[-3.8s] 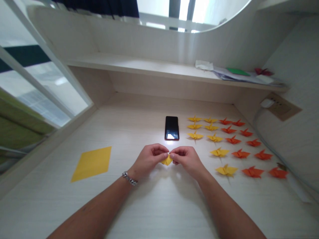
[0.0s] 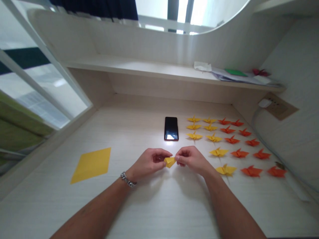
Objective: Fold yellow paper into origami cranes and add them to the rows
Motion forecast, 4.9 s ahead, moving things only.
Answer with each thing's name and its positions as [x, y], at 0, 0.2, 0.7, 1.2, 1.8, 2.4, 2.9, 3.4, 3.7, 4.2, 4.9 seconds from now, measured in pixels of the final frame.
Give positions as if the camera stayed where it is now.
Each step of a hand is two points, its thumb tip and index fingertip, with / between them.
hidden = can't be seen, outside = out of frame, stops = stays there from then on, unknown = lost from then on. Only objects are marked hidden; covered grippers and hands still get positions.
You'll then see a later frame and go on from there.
partly folded yellow origami paper: [169, 161] [170, 158] [168, 150] [167, 148] [171, 148] [170, 149] [170, 150] [170, 152] stops
left hand: [167, 163]/[172, 155] [168, 161]/[172, 154] [167, 149]/[168, 148] [166, 148]/[166, 148] [170, 148]/[169, 148] [169, 148]/[170, 147] [170, 149]/[168, 149] [168, 149]/[168, 150] [169, 149]/[169, 151] [168, 148]/[170, 147] [169, 149]/[169, 148]
right hand: [176, 158]/[177, 161] [175, 152]/[175, 152] [164, 159]/[174, 150] [171, 149]/[171, 146] [175, 144]/[175, 145] [174, 146]/[172, 146] [174, 148]/[173, 145] [176, 150]/[173, 149] [175, 149]/[173, 151] [177, 150]/[173, 149] [171, 159]/[167, 158]

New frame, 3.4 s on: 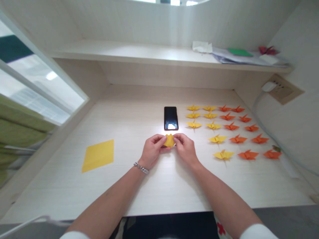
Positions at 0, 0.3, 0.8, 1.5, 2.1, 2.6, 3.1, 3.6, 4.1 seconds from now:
left hand: [167, 138]/[168, 139] [168, 139]/[168, 141] [167, 138]/[169, 136] [168, 138]/[168, 138] [172, 144]/[172, 133] [173, 145]/[172, 132] [171, 144]/[173, 135] [170, 142]/[173, 142] [169, 140]/[171, 138]
right hand: [175, 139]/[172, 138] [174, 138]/[173, 140] [176, 139]/[172, 138] [171, 148]/[167, 147] [172, 139]/[170, 141] [175, 135]/[172, 138] [173, 137]/[171, 137] [177, 135]/[174, 136] [173, 143]/[171, 139]

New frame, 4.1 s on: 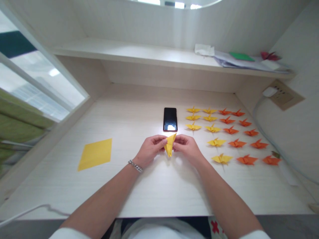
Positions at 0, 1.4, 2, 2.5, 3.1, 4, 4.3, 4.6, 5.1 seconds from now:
partly folded yellow origami paper: [170, 144] [163, 143] [163, 143] [164, 145] [168, 146] stops
left hand: [168, 141]/[170, 140] [167, 141]/[168, 138] [166, 139]/[168, 137] [169, 142]/[169, 139] [169, 144]/[171, 138] [170, 146]/[174, 143] [169, 148]/[173, 148] [170, 147]/[173, 149] [170, 150]/[173, 151]

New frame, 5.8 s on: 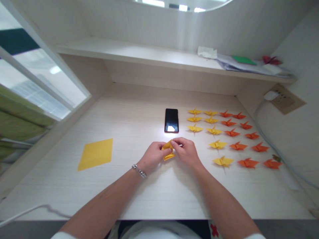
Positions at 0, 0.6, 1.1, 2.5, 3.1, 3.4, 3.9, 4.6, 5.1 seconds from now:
partly folded yellow origami paper: [168, 150] [169, 150] [169, 148] [172, 144] [173, 148] stops
left hand: [172, 150]/[174, 152] [173, 150]/[174, 154] [173, 149]/[174, 151] [169, 141]/[171, 137] [172, 145]/[173, 141] [171, 144]/[172, 139] [170, 142]/[174, 139] [170, 143]/[172, 140] [171, 144]/[172, 141]

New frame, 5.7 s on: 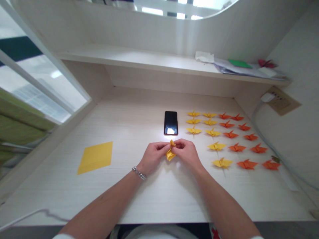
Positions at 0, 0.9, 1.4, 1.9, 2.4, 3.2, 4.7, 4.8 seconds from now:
left hand: [172, 147]/[175, 144] [171, 147]/[172, 146] [173, 150]/[173, 150] [173, 151]/[173, 150] [174, 150]/[174, 152] [172, 148]/[174, 146] [170, 148]/[171, 146] [170, 148]/[171, 146]

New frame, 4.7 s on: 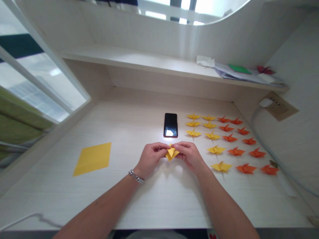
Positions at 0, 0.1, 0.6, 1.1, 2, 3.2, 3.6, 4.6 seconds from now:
partly folded yellow origami paper: [171, 153] [171, 154] [170, 152] [170, 150] [172, 153] [171, 153] [171, 153] [169, 146]
left hand: [170, 150]/[171, 149] [170, 150]/[171, 149] [171, 149]/[169, 142] [172, 149]/[170, 143] [175, 159]/[173, 146] [173, 150]/[172, 151] [172, 149]/[172, 152] [169, 148]/[166, 143]
right hand: [175, 148]/[173, 147] [173, 150]/[173, 147] [171, 149]/[172, 146] [173, 147]/[173, 145] [171, 150]/[179, 147] [172, 149]/[174, 146] [172, 147]/[173, 150] [173, 148]/[175, 144]

